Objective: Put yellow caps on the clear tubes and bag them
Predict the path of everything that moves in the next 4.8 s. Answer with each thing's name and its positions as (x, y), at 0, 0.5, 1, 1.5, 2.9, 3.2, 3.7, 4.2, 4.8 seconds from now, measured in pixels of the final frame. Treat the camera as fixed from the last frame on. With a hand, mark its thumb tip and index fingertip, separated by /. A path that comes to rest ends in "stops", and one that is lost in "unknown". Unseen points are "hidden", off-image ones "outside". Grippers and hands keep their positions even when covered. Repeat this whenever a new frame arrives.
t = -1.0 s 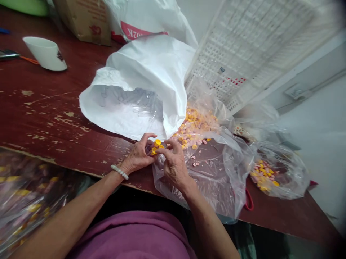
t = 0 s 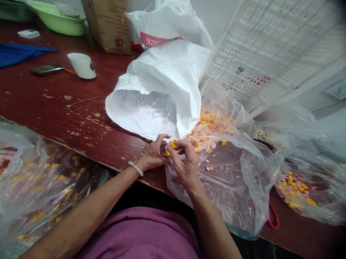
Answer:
bunch of clear tubes with yellow caps: (168, 149) (168, 150) (169, 149) (169, 151) (156, 158) (146, 165) (58, 156) outside hidden
left hand: (171, 157)/(171, 139) (171, 156)/(170, 139) (170, 157)/(171, 138) (170, 158)/(171, 137) (164, 166)/(166, 149) (155, 171)/(155, 157) (72, 166)/(66, 141) outside (139, 111)/(145, 109)
right hand: (170, 149)/(172, 146) (159, 159)/(161, 151) (207, 147)/(208, 147) (194, 146)/(192, 143) (157, 172)/(155, 145) (141, 180)/(139, 152) (101, 193)/(111, 143) (133, 173)/(127, 152) (171, 111)/(173, 112)

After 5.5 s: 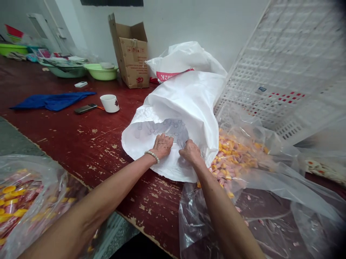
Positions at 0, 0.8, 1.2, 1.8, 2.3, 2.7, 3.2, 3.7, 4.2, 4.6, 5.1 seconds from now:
bunch of clear tubes with yellow caps: hidden (144, 149) (152, 149) (160, 163) (145, 156) (167, 185) (178, 196) (192, 207) (202, 223) (202, 213) (202, 214)
left hand: (167, 146)/(171, 144) (150, 151)/(149, 144) (161, 152)/(160, 139) (164, 167)/(168, 158) (150, 162)/(148, 156) (171, 199)/(174, 176) (188, 216)/(189, 190) (203, 230)/(202, 205) (210, 249)/(216, 230) (207, 237)/(211, 217) (209, 239)/(211, 217)
right hand: (184, 151)/(186, 145) (169, 140)/(167, 138) (151, 151)/(154, 146) (177, 136)/(182, 132) (173, 152)/(170, 147) (178, 191)/(176, 176) (236, 179)/(234, 179) (260, 201)/(255, 190) (223, 230)/(213, 223) (249, 214)/(246, 192) (232, 242)/(231, 207)

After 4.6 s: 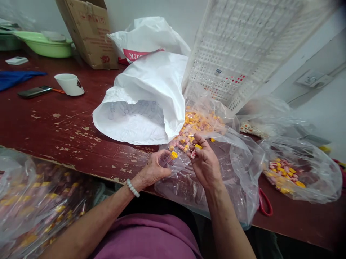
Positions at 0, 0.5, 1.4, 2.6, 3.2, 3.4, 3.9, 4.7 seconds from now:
bunch of clear tubes with yellow caps: (168, 158) (168, 159) (165, 160) (164, 156) (173, 164) (172, 168) (156, 154) (167, 162)
left hand: (171, 170)/(174, 159) (172, 170)/(174, 159) (170, 175)/(172, 159) (169, 170)/(169, 156) (170, 174)/(179, 165) (169, 177)/(177, 168) (159, 166)/(161, 156) (168, 173)/(172, 164)
right hand: (193, 146)/(193, 136) (181, 160)/(180, 142) (171, 170)/(168, 158) (205, 144)/(203, 142) (192, 161)/(184, 148) (185, 173)/(170, 164) (191, 150)/(194, 148) (180, 162)/(177, 152)

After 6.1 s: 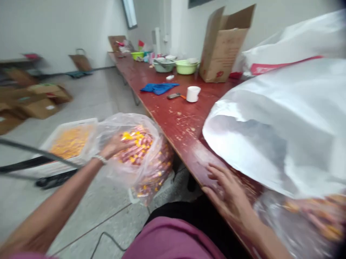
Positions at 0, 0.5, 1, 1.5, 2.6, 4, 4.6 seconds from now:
bunch of clear tubes with yellow caps: (125, 138) (135, 131) hidden hidden hidden hidden hidden
bunch of clear tubes with yellow caps: hidden hidden hidden hidden (209, 142) (226, 147) (231, 142)
left hand: (134, 145)/(131, 139) (143, 132)/(140, 128) unknown
right hand: (205, 187)/(204, 168) (252, 154)/(244, 144) (263, 137)/(263, 130) (256, 139)/(251, 130) (222, 150)/(224, 140) (241, 138)/(245, 137) (234, 142)/(233, 140)

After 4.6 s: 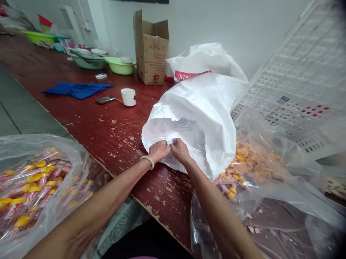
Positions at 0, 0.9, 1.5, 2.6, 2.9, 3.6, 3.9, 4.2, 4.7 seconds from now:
bunch of clear tubes with yellow caps: (170, 145) (174, 157) (177, 172) (199, 204) (206, 211) (210, 208) (214, 212) (214, 212) (201, 197)
left hand: (171, 148)/(169, 149) (178, 168)/(181, 153) (180, 163)/(182, 162) (209, 223)/(208, 202) (210, 227)/(216, 209) (218, 233)/(219, 220) (221, 234)/(221, 217) (225, 235)/(225, 217) (208, 216)/(208, 200)
right hand: (172, 144)/(172, 142) (174, 156)/(180, 144) (182, 165)/(185, 155) (247, 189)/(243, 183) (272, 209)/(268, 202) unknown

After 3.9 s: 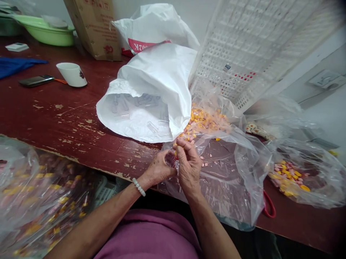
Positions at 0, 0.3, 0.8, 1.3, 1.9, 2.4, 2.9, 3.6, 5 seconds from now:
bunch of clear tubes with yellow caps: (171, 158) (170, 158) (160, 152) (159, 151) (175, 159) (178, 165) (163, 157) (169, 171) hidden
left hand: (176, 170)/(176, 160) (178, 169)/(178, 159) (166, 162)/(166, 152) (165, 161)/(164, 151) (173, 168)/(177, 160) (173, 172)/(178, 165) (165, 169)/(167, 160) (168, 174)/(170, 170) unknown
right hand: (180, 147)/(178, 141) (178, 155)/(177, 151) (212, 152)/(208, 148) (185, 144)/(186, 141) (199, 142)/(194, 144) (190, 138)/(188, 134) (172, 150)/(170, 148) (168, 143)/(169, 131) (149, 123)/(150, 118)

